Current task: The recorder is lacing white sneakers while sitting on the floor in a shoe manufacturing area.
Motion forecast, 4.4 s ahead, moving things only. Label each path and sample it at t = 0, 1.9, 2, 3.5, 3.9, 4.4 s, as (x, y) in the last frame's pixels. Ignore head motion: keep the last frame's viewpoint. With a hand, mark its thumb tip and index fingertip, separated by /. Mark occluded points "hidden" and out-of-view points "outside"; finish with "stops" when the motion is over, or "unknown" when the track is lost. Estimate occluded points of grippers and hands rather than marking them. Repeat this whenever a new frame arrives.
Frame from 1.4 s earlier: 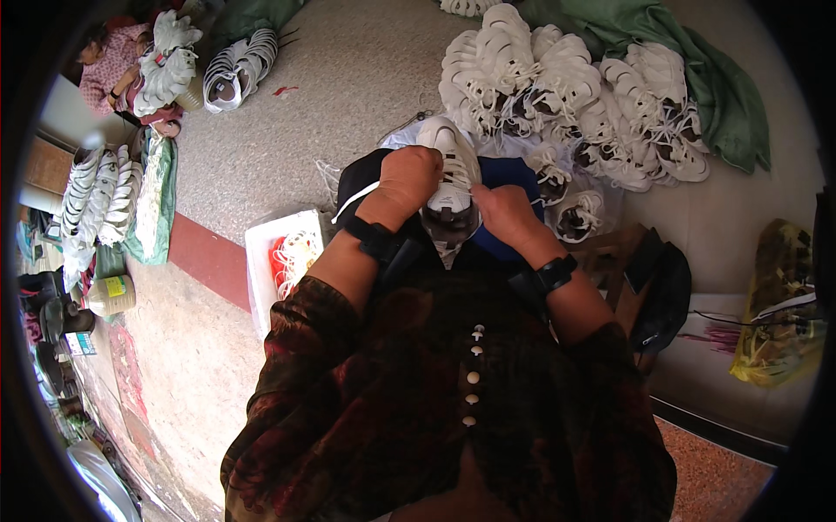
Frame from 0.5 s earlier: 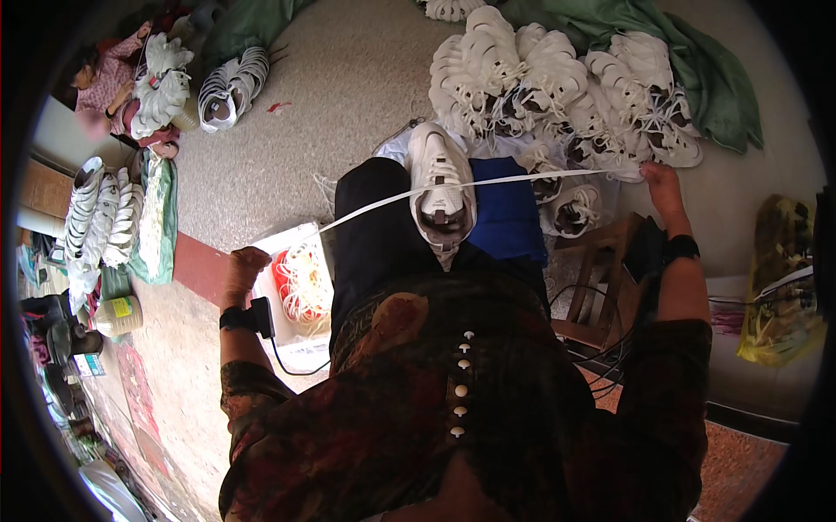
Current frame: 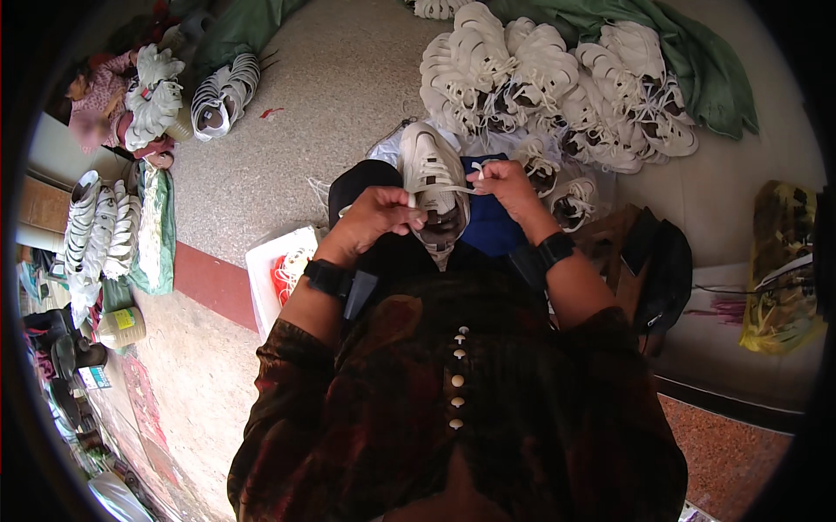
white shoelace: (440, 187) (439, 179) (439, 179) (422, 176) (426, 181) (428, 184)
left hand: (414, 210)/(413, 212) (447, 199)/(442, 200) (447, 200)/(442, 201) (396, 182)/(396, 181) (405, 187)/(402, 183) (407, 205)/(400, 182)
right hand: (476, 184)/(488, 187) (459, 199)/(460, 195) (459, 200)/(460, 194) (422, 203)/(418, 206) (426, 205)/(416, 202) (429, 219)/(431, 227)

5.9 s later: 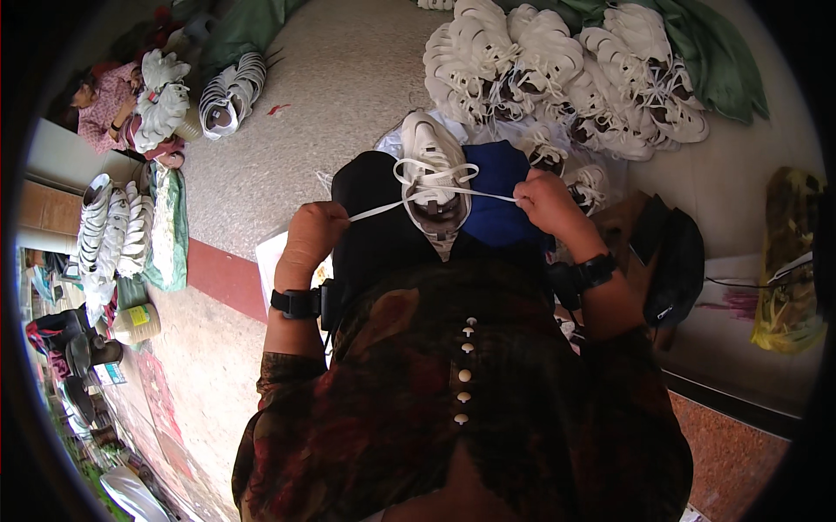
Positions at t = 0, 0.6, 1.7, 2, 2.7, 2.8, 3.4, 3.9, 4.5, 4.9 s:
white sneaker upper: (435, 176) (434, 174) (431, 172) (426, 173) (434, 170) (434, 170) (430, 169) (433, 172) (424, 167) (518, 129)
white shoelace: (436, 187) (435, 185) (435, 184) (430, 191) (438, 191) (439, 192) (434, 180) (433, 178) (450, 156) (546, 121)
left hand: (345, 222)/(345, 220) (373, 202)/(367, 198) (417, 157)/(421, 154) (416, 161)/(419, 155) (415, 174)/(416, 174) (418, 175)/(417, 174) (413, 165)/(410, 160) (410, 155)/(409, 150) (391, 159)/(388, 160) (446, 221)/(448, 210)
right hand: (522, 197)/(524, 198) (477, 171)/(480, 163) (463, 152)/(462, 151) (453, 167)/(451, 167) (464, 171)/(462, 171) (462, 173)/(460, 172) (445, 150)/(449, 146) (451, 143)/(455, 143) (449, 209)/(450, 195) (532, 145)/(539, 125)

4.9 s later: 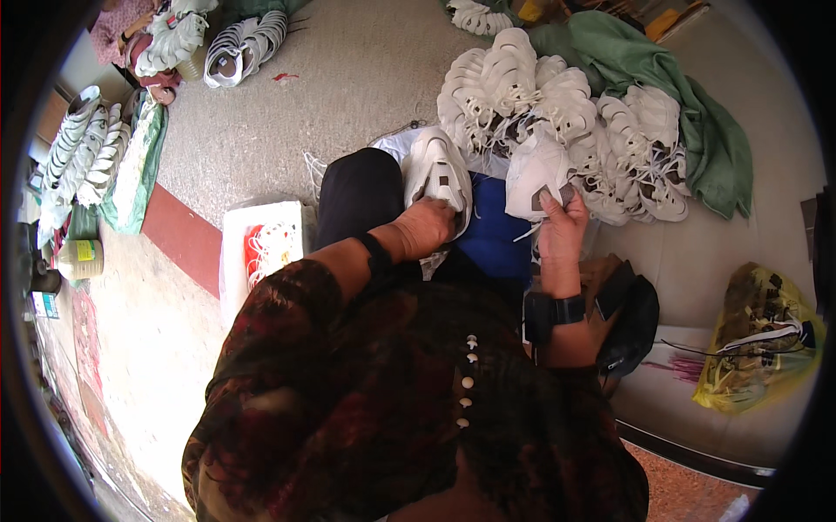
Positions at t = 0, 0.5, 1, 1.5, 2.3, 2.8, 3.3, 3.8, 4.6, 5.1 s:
white sneaker upper: (539, 176) (439, 182) hidden hidden (416, 149) (416, 149) (416, 149) hidden hidden hidden
white sneaker upper: (436, 176) (364, 118) (441, 177) (440, 170) (441, 182) stops
white shoelace: (564, 176) (450, 178) hidden hidden hidden hidden hidden hidden hidden hidden
white shoelace: hidden hidden hidden hidden hidden (261, 246) (254, 232) (412, 223) (388, 199) (439, 165)
left hand: (438, 240)/(443, 229) (356, 160)/(345, 150) (438, 237)/(445, 231) (457, 192)/(446, 166) (288, 265)/(284, 251) (267, 250)/(262, 249) (256, 213)/(261, 202) (400, 226)/(404, 201) (323, 180)/(319, 174) (425, 171)/(427, 175)
right hand: (546, 193)/(556, 177) (442, 229)/(441, 217) (480, 177)/(490, 170) (459, 191)/(468, 169) (528, 209)/(537, 195) (524, 208)/(532, 194) (515, 197)/(521, 182) (433, 213)/(423, 219) (462, 193)/(462, 195) (454, 171)/(462, 172)

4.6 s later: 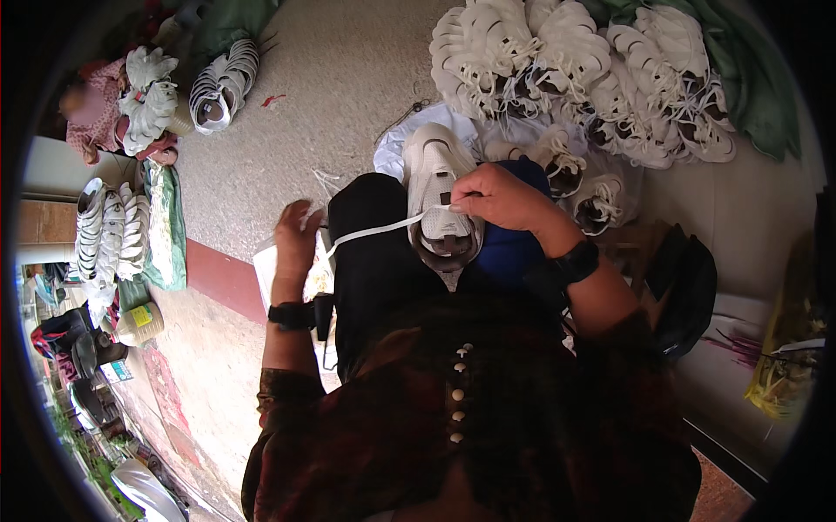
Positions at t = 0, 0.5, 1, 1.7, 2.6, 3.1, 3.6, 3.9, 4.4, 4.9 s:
white shoelace: (385, 227) (432, 172) (429, 173) (430, 172) (437, 172) (440, 173) (449, 169) (440, 169) (442, 187) (425, 175)
left hand: (319, 219)/(315, 212) (418, 184)/(421, 186) (418, 176)/(418, 175) (417, 176)/(414, 175) (424, 172)/(422, 169) (435, 178)/(429, 176) (434, 177)/(425, 173) (397, 182)/(395, 180) (209, 259)/(209, 260) (204, 343)/(203, 348)
right hand: (459, 206)/(462, 206) (451, 174)/(461, 172) (440, 179)/(445, 168) (438, 171)/(444, 171) (446, 175)/(451, 170) (449, 172)/(451, 167) (478, 169)/(474, 159) (485, 159)/(483, 159) (764, 174)/(762, 175) (631, 136)/(636, 144)

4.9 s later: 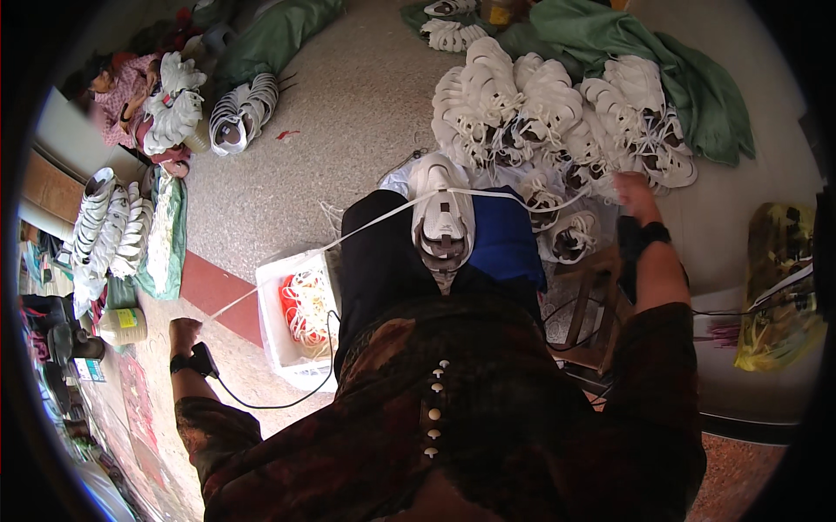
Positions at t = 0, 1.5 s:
left hand: (201, 323)/(198, 328) (458, 225)/(455, 223)
right hand: (616, 174)/(620, 181) (464, 210)/(469, 202)

